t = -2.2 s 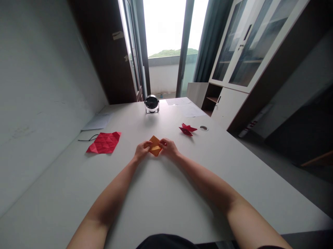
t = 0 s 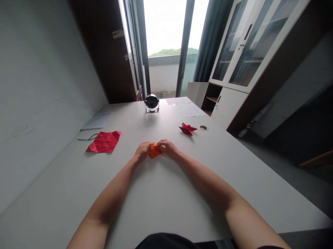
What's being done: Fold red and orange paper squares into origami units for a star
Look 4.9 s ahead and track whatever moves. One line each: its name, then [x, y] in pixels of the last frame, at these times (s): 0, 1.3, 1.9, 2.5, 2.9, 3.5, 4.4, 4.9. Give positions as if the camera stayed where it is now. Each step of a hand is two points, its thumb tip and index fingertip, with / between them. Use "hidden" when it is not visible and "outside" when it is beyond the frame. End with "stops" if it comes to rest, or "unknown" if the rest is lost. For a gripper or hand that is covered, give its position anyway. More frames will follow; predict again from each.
orange origami paper: [154, 151] [158, 152] [158, 153] [159, 151] [159, 151] [157, 143] [156, 141] [153, 141]
left hand: [151, 144]/[155, 145] [154, 151]/[155, 148] [153, 148]/[154, 148] [152, 147]/[153, 148] [151, 147]/[153, 148] [149, 143]/[150, 144] stops
right hand: [159, 148]/[157, 148] [161, 146]/[162, 145] [159, 146]/[157, 145] [161, 141]/[162, 145] [161, 140]/[164, 145] [165, 137]/[162, 141] [158, 146]/[156, 144] [159, 145]/[159, 146]

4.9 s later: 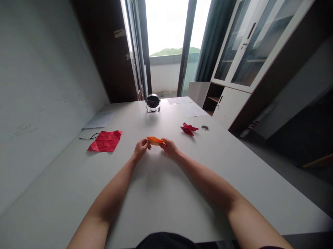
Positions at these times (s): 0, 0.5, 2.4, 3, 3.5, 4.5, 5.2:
orange origami paper: [155, 141] [154, 145] [153, 150] [153, 147] [154, 147] [157, 148] [158, 148]

